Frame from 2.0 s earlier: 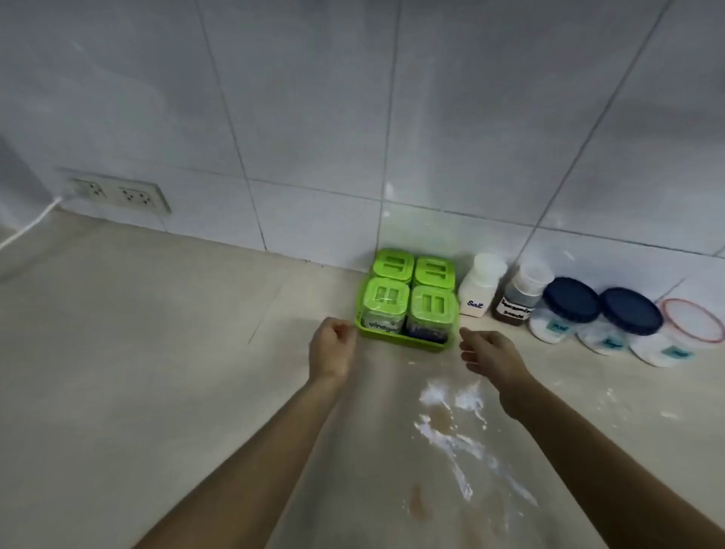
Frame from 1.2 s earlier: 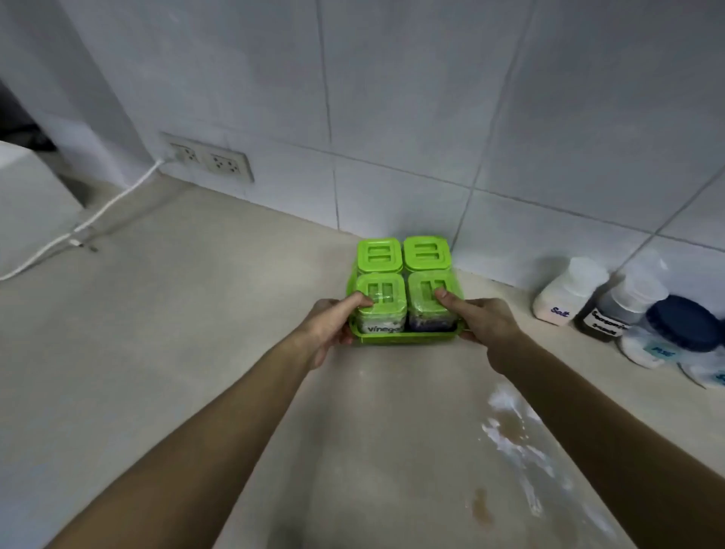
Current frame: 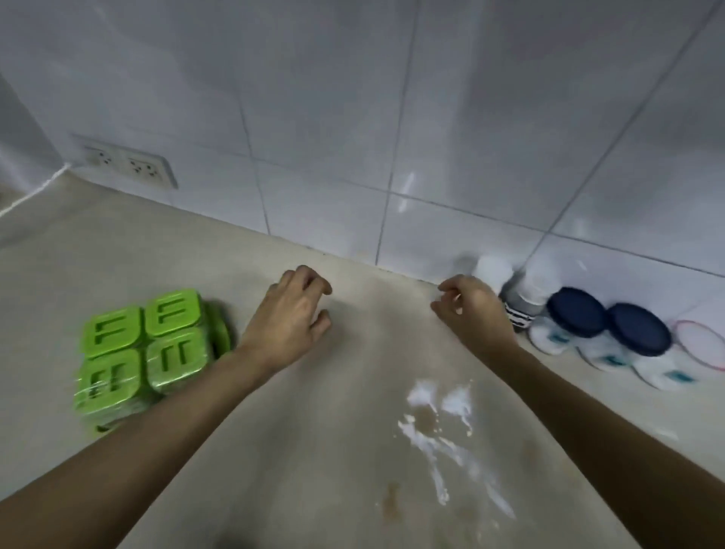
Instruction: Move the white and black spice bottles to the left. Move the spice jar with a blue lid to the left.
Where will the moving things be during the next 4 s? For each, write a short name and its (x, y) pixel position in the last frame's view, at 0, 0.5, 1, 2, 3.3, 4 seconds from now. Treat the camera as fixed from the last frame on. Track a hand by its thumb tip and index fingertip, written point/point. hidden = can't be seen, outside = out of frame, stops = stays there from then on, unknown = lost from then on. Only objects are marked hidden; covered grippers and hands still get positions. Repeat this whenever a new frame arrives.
white salt bottle: (491, 275) (477, 292) (417, 289) (231, 285) stops
black spice bottle: (528, 299) (519, 300) (482, 292) (268, 282) stops
spice jar with blue lid: (565, 320) (565, 320) (565, 320) (565, 320) (513, 318) (245, 340)
spice jar with blue lid: (625, 337) (625, 337) (625, 337) (625, 337) (570, 334) (303, 335)
left hand: (323, 313)/(326, 290) (497, 290)/(501, 257) (427, 287)/(426, 252) (236, 251)/(233, 239) (519, 341)/(506, 293) (255, 358)/(240, 311)
right hand: (434, 305)/(441, 291) (534, 307)/(550, 277) (483, 289)/(491, 255) (298, 296)/(313, 249) (571, 358)/(598, 323) (291, 357)/(302, 309)

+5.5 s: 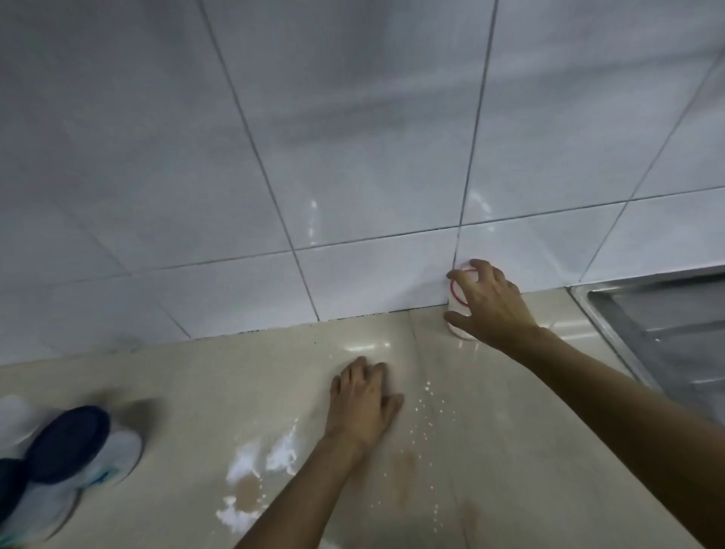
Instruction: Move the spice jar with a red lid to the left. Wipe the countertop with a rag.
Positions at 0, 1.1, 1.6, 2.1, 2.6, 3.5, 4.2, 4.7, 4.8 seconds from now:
spice jar with red lid: (464, 302) (71, 548) (45, 541) stops
left hand: (399, 392)/(383, 361) outside outside outside outside outside outside outside outside
right hand: (446, 319)/(454, 277) outside/(53, 543) outside outside outside outside outside outside outside

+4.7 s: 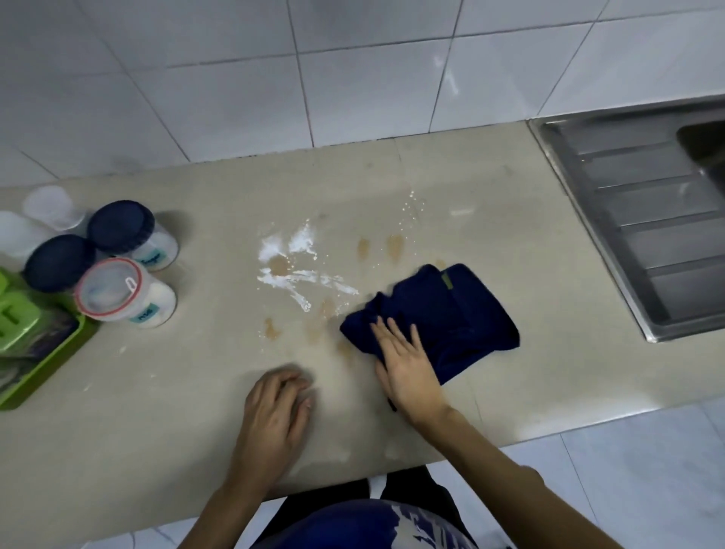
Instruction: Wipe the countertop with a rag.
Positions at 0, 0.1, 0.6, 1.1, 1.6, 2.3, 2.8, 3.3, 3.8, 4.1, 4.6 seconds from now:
dark blue rag: (433, 325) (424, 323) (396, 316) (330, 283) (233, 306) (243, 257) (354, 217) (329, 213) (316, 245) (451, 220) (410, 241)
left hand: (306, 398)/(308, 389) (301, 396)/(303, 386) (255, 395)/(261, 383) (212, 394)/(220, 377) (221, 379)/(201, 349) (243, 375)/(239, 346) (276, 336)/(267, 314) (281, 335)/(267, 315) (280, 338)/(277, 317) (355, 333)/(345, 315) (362, 332)/(342, 303)
right hand: (377, 357)/(376, 322) (372, 364)/(371, 322) (385, 358)/(391, 315) (355, 312)/(344, 274) (248, 359)/(225, 319) (260, 288)/(245, 260) (349, 237)/(349, 209) (354, 233)/(342, 209) (337, 288)/(316, 259) (461, 247)/(460, 218) (417, 289)/(406, 254)

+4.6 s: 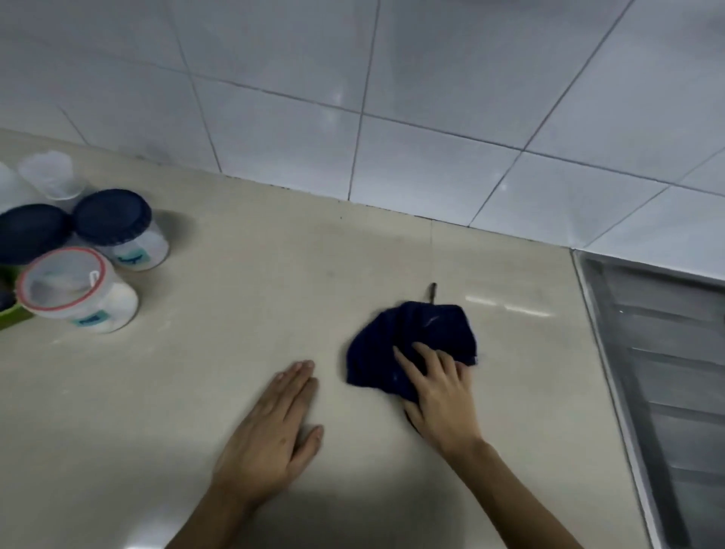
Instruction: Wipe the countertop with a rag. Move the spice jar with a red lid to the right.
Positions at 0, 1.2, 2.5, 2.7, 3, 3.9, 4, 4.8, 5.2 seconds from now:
dark blue rag: (411, 345) (407, 304) (493, 482) (513, 494) (514, 502) outside outside hidden hidden
left hand: (320, 428)/(312, 382) (365, 457)/(361, 405) (322, 433)/(313, 397) (366, 455)/(366, 417) (404, 484)/(408, 439) (395, 494)/(401, 451) (373, 494)/(381, 452) (131, 407)/(123, 381) (130, 403)/(128, 375)
right hand: (401, 395)/(403, 350) (408, 319)/(397, 288) (471, 535)/(488, 480) (472, 517)/(494, 464) (472, 519)/(477, 456) outside/(523, 505) (439, 545)/(464, 481) (112, 381)/(140, 310) (25, 329)/(88, 253)

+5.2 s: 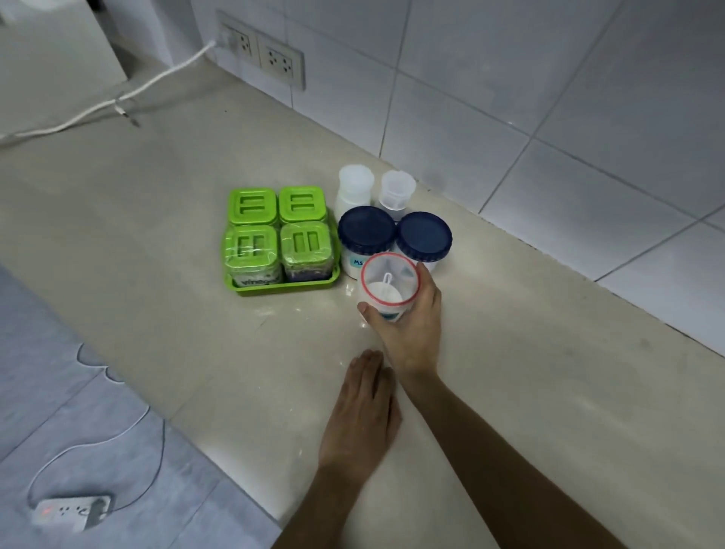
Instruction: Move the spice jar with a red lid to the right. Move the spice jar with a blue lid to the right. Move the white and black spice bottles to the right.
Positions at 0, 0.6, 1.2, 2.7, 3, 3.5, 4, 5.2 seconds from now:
white salt bottle: (355, 190) (355, 190) (355, 190) (355, 190) (355, 190) hidden hidden (354, 209)
black spice bottle: (395, 194) (395, 194) (395, 194) (395, 194) (395, 194) (395, 194) (395, 194) (389, 209)
spice jar with blue lid: (366, 239) (366, 239) hidden (370, 241) (419, 274) (625, 317) (647, 303) (655, 317)
spice jar with blue lid: (423, 242) (423, 242) (423, 242) (420, 246) (521, 281) (712, 342) (713, 338) hidden
spice jar with red lid: (389, 286) (657, 390) outside hidden outside stops
left hand: (391, 399)/(383, 370) (560, 437)/(554, 411) (608, 414)/(599, 387) (384, 256)/(348, 223) (441, 300)/(420, 246) (670, 349)/(651, 291) (694, 331)/(674, 278) (365, 207)/(368, 162)
right hand: (357, 309)/(413, 264) (634, 399)/(711, 385) outside (406, 260)/(436, 219) (510, 301)/(543, 260) (705, 350)/outside (716, 345)/outside (386, 201)/(386, 164)

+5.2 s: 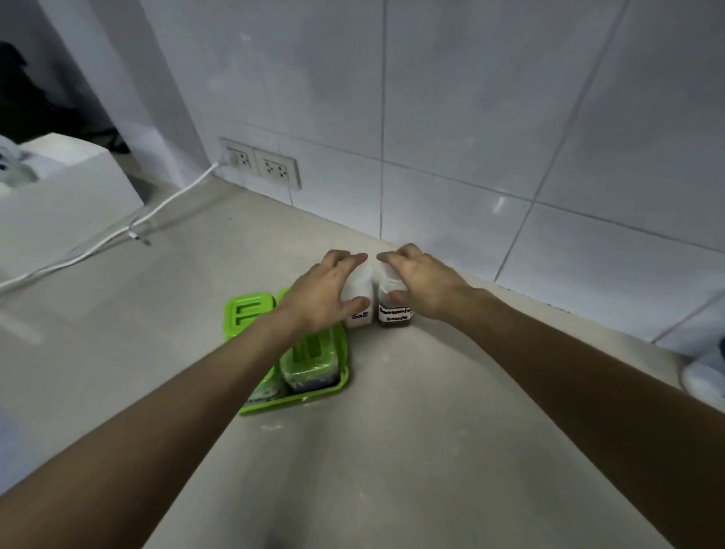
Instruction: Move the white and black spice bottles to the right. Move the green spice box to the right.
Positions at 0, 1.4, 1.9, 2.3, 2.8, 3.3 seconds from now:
green spice box tray: (285, 349) (285, 349) (285, 349) (285, 349) (344, 346) (537, 330)
white salt bottle: (359, 297) (636, 328) (648, 329) stops
black spice bottle: (394, 295) (684, 338) (701, 347) stops
left hand: (366, 300)/(363, 253) (665, 318)/(680, 290) (465, 421)/(469, 396) (192, 430)/(199, 434) (296, 370)/(297, 376) (499, 332)/(497, 337)
right hand: (388, 291)/(382, 252) (724, 346)/outside (565, 400)/(567, 383) (351, 355)/(362, 358) (384, 362)/(383, 368) (594, 365)/(580, 377)

